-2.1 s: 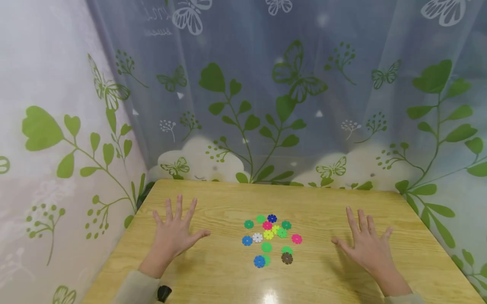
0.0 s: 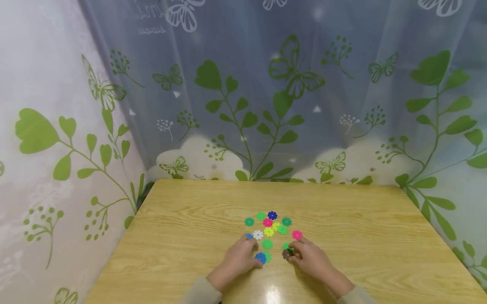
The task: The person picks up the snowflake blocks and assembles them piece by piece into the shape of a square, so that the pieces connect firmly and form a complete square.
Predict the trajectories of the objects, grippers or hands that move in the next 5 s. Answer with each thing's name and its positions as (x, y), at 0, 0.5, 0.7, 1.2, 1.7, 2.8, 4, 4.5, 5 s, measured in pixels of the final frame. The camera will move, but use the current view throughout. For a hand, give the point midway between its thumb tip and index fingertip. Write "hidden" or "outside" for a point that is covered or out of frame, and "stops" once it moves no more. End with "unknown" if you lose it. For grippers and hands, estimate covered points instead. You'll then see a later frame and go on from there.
blue snowflake block: (261, 258) (261, 257) (262, 258) (262, 251) (264, 234) (262, 221) (262, 225) (262, 227) (256, 225)
brown snowflake block: (288, 254) (287, 254) (287, 254) (280, 252) (275, 235) (273, 222) (270, 223) (269, 226) (263, 224)
left hand: (260, 253) (261, 253) (261, 253) (260, 243) (261, 228) (260, 216) (260, 217) (263, 218) (258, 215)
right hand: (286, 248) (286, 249) (286, 250) (280, 247) (278, 232) (275, 219) (271, 222) (270, 223) (279, 225)

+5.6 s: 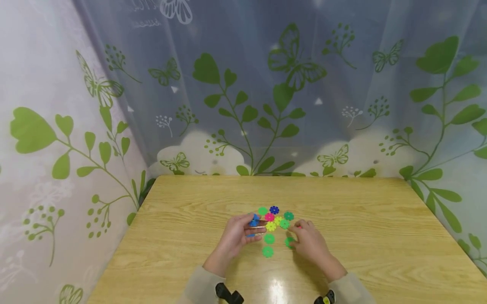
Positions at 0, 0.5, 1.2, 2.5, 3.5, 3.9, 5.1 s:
light green snowflake block: (289, 242) (289, 243) (281, 236) (275, 222) (274, 223) (272, 225) (267, 226)
right hand: (286, 233) (288, 237) (279, 230) (275, 217) (276, 217) (273, 218) (298, 216)

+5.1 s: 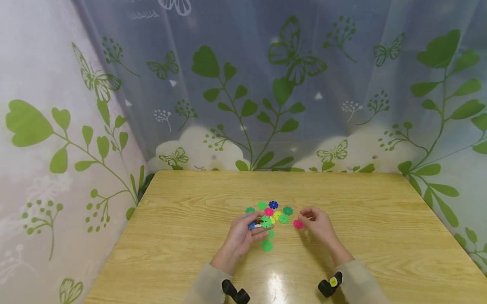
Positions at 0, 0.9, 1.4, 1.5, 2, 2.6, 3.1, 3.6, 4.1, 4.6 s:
pink snowflake block: (298, 224) (298, 222) (295, 220) (293, 217) (282, 217) (278, 221) (277, 220) (278, 222) (277, 222) (270, 220)
left hand: (260, 210) (259, 211) (260, 210) (260, 210) (261, 209) (261, 208) (265, 208) (267, 211) (271, 219) (265, 214)
right hand: (297, 212) (295, 218) (290, 217) (289, 215) (280, 214) (276, 218) (275, 217) (276, 221) (275, 220) (283, 214)

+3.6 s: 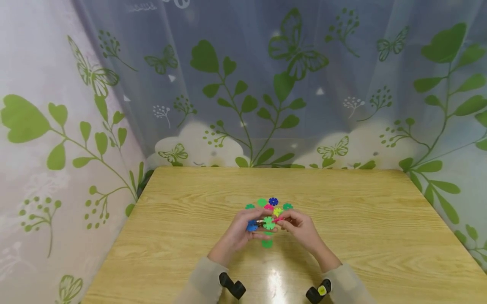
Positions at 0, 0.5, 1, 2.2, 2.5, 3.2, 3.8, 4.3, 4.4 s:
light green snowflake block: (269, 223) (268, 222) (263, 222) (259, 219) stops
pink snowflake block: (278, 220) (277, 219) (270, 217) (265, 214) (265, 214) (265, 212) stops
light green snowflake block: (283, 216) (283, 216) (283, 216) (283, 216) (285, 213) (282, 207) (276, 207) stops
right hand: (276, 218) (275, 217) (283, 211) (281, 213) (282, 211) (283, 202) (277, 203) stops

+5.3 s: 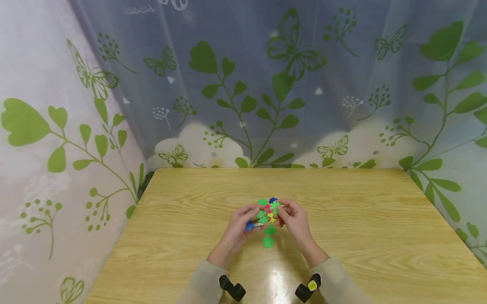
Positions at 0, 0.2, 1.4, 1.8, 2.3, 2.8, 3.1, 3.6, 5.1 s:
blue snowflake block: (250, 226) (249, 227) (258, 251) (257, 251) (254, 248) (253, 248) (253, 247) (253, 244) (257, 239)
brown snowflake block: hidden hidden (262, 242) (260, 242) (257, 239) (256, 238) (255, 238) (255, 235) (258, 231)
light green snowflake block: (262, 217) (263, 217) (266, 235) (263, 235) (260, 232) (259, 230) (259, 230) (258, 226) (260, 222)
light green snowflake block: (275, 207) (275, 207) (269, 215) (267, 216) (264, 215) (264, 214) (264, 214) (261, 210) (263, 206)
dark green snowflake block: (287, 206) (287, 206) (287, 206) (287, 206) (287, 206) (287, 206) (288, 206) (290, 207) (273, 208)
left hand: (261, 205) (262, 205) (270, 213) (268, 213) (264, 210) (264, 209) (264, 209) (262, 205) (263, 202)
right hand: (274, 202) (276, 202) (270, 210) (272, 208) (288, 200) (288, 202) (287, 203) (289, 203) (276, 206)

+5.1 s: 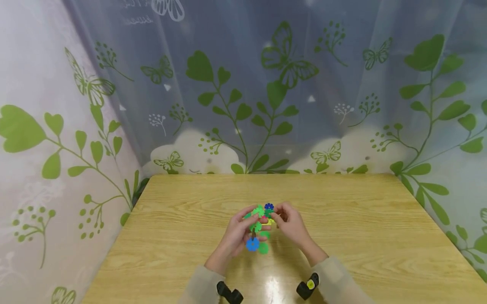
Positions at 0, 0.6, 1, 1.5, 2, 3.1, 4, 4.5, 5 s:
blue snowflake block: (253, 244) (254, 246) (254, 247) (257, 249) (256, 251) (257, 254) stops
brown snowflake block: (253, 236) (256, 239) (256, 238) (257, 240) (256, 244) (257, 245) (255, 247) stops
dark green snowflake block: (269, 213) (267, 215) (266, 214) (266, 215) (264, 215) (263, 217) (261, 218) (257, 218) (256, 217)

